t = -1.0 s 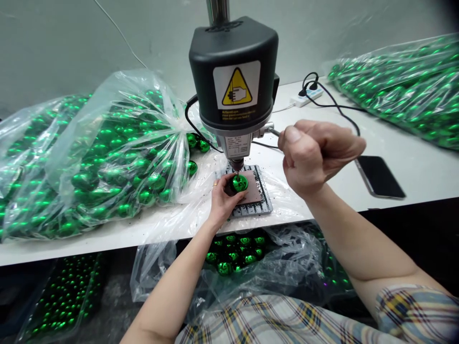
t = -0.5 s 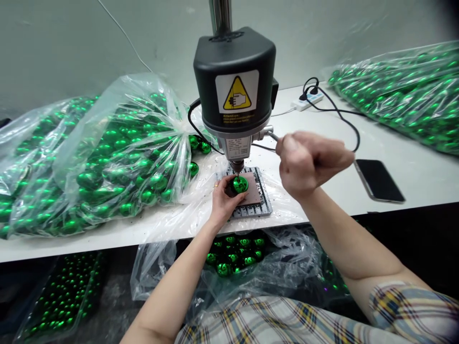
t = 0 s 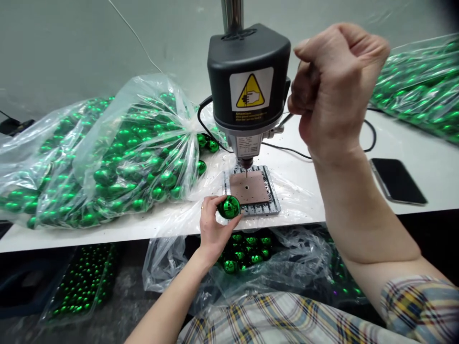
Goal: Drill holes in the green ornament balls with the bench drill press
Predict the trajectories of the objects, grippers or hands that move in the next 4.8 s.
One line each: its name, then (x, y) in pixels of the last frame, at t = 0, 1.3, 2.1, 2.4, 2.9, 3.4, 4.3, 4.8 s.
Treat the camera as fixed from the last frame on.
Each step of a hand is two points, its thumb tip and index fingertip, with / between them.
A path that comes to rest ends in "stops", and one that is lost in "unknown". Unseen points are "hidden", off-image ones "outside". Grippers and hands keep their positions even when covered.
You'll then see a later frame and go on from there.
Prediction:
drill press feed lever: (285, 119) (286, 117) (287, 118) (288, 117) (287, 129) (286, 137) (285, 116) (286, 114)
green ornament ball: hidden (220, 178) (252, 180) (252, 180) (250, 180) (251, 181) (229, 285) hidden
green ornament ball: hidden hidden hidden hidden hidden hidden (204, 157) (205, 168)
left hand: (241, 214)/(228, 200) (212, 168)/(220, 175) (250, 189)/(242, 174) (252, 191)/(244, 174) (253, 191)/(244, 174) (253, 191)/(244, 174) (211, 173)/(215, 173) (197, 159)/(204, 160)
right hand: (300, 52)/(316, 74) (295, 45)/(323, 83) (298, 40)/(327, 78) (299, 42)/(328, 83) (297, 116)/(319, 150) (292, 156)/(315, 180) (300, 17)/(319, 85) (298, 19)/(322, 85)

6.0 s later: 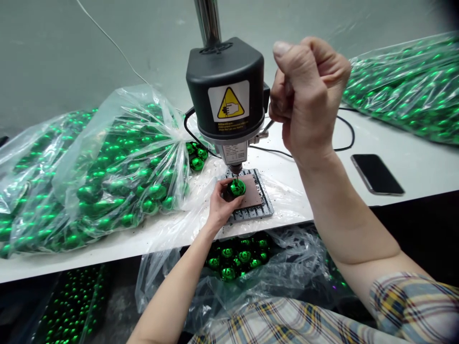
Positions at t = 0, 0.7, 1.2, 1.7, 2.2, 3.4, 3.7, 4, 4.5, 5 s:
drill press feed lever: (269, 125) (270, 125) (270, 125) (269, 136) (269, 142) (267, 121) (267, 124) stops
green ornament ball: hidden hidden hidden hidden hidden (199, 158) (209, 179) (219, 190) (233, 189) (240, 187)
left hand: (243, 196)/(233, 181) (238, 190)/(230, 176) (247, 196)/(237, 179) (247, 195)/(237, 179) (247, 195)/(237, 179) (204, 167)/(201, 157) (203, 178)/(205, 172) (223, 191)/(214, 181) (239, 195)/(231, 181) (246, 195)/(237, 177)
right hand: (276, 48)/(301, 91) (276, 41)/(299, 91) (276, 43)/(301, 91) (278, 114)/(302, 150) (279, 153)/(301, 176) (270, 45)/(295, 99) (272, 41)/(294, 96) (276, 38)/(299, 92) (276, 39)/(300, 92) (278, 46)/(304, 97)

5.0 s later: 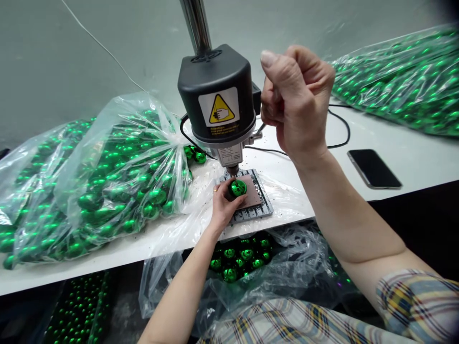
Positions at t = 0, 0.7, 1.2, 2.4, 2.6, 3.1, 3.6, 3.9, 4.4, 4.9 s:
drill press feed lever: (261, 127) (262, 140) (262, 145) (259, 119) (258, 121) (260, 124) (263, 122) (263, 123) (262, 124) (260, 133)
green ornament ball: hidden hidden hidden hidden (203, 180) (210, 190) (227, 190) (234, 188) (237, 189) (239, 188)
right hand: (263, 55)/(291, 100) (271, 139)/(295, 164) (270, 153)/(294, 178) (246, 36)/(276, 84) (247, 45)/(274, 84) (254, 45)/(273, 83) (249, 29)/(273, 79) (248, 18)/(275, 76) (252, 39)/(276, 75) (261, 70)/(285, 117)

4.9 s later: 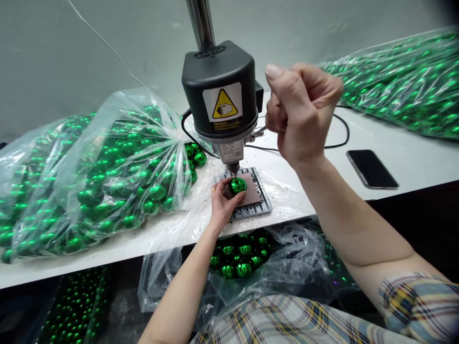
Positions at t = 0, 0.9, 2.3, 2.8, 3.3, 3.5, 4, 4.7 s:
drill press feed lever: (262, 129) (265, 143) (262, 124) (267, 123) (267, 123) (265, 124) (265, 134) (265, 134)
green ornament ball: hidden hidden (205, 189) (231, 187) (237, 186) stops
left hand: (243, 193)/(233, 179) (243, 193)/(233, 179) (195, 179)/(206, 183) (237, 190)/(226, 178) (244, 191)/(234, 176) stops
right hand: (265, 65)/(287, 114) (268, 166)/(292, 181) (258, 31)/(283, 96) (264, 23)/(285, 91) (265, 29)/(288, 90) (262, 38)/(289, 95) (272, 124)/(296, 154) (273, 128)/(291, 157)

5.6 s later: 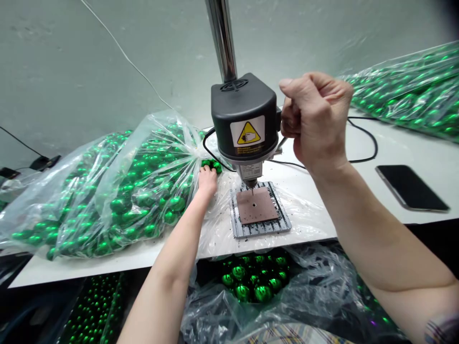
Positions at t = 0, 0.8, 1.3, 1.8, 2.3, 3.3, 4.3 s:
drill press feed lever: (283, 142) (283, 145) (286, 143) (288, 144) (287, 142) (286, 144) (288, 158)
green ornament ball: hidden (224, 196) (228, 205) (241, 199) (252, 201) (252, 200) (256, 200)
left hand: (213, 178)/(218, 175) (216, 192)/(225, 191) (222, 194)/(230, 199) (245, 202)/(235, 190) (258, 206)/(249, 191) (260, 205)/(250, 189) (264, 207)/(254, 191)
right hand: (275, 73)/(302, 113) (275, 77)/(304, 115) (277, 77)/(306, 113) (277, 70)/(305, 111) (280, 75)/(307, 110) (279, 73)/(309, 109) (295, 159)/(320, 182)

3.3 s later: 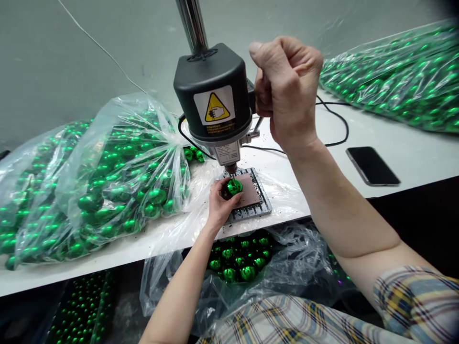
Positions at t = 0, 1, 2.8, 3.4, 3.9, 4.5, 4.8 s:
drill press feed lever: (258, 124) (260, 139) (252, 119) (255, 125) (259, 123) (257, 129) (256, 134)
green ornament ball: hidden hidden (200, 163) (215, 190) (233, 185) (237, 188) (237, 188)
left hand: (241, 192)/(232, 177) (245, 194)/(235, 179) (206, 168)/(202, 160) (214, 186)/(210, 182) (237, 188)/(226, 178) (244, 193)/(233, 181) (244, 193)/(233, 180)
right hand: (246, 39)/(278, 83) (266, 138)/(292, 162) (249, 63)/(272, 98) (243, 36)/(273, 92) (249, 53)/(278, 92) (251, 65)/(282, 110) (260, 104)/(282, 144)

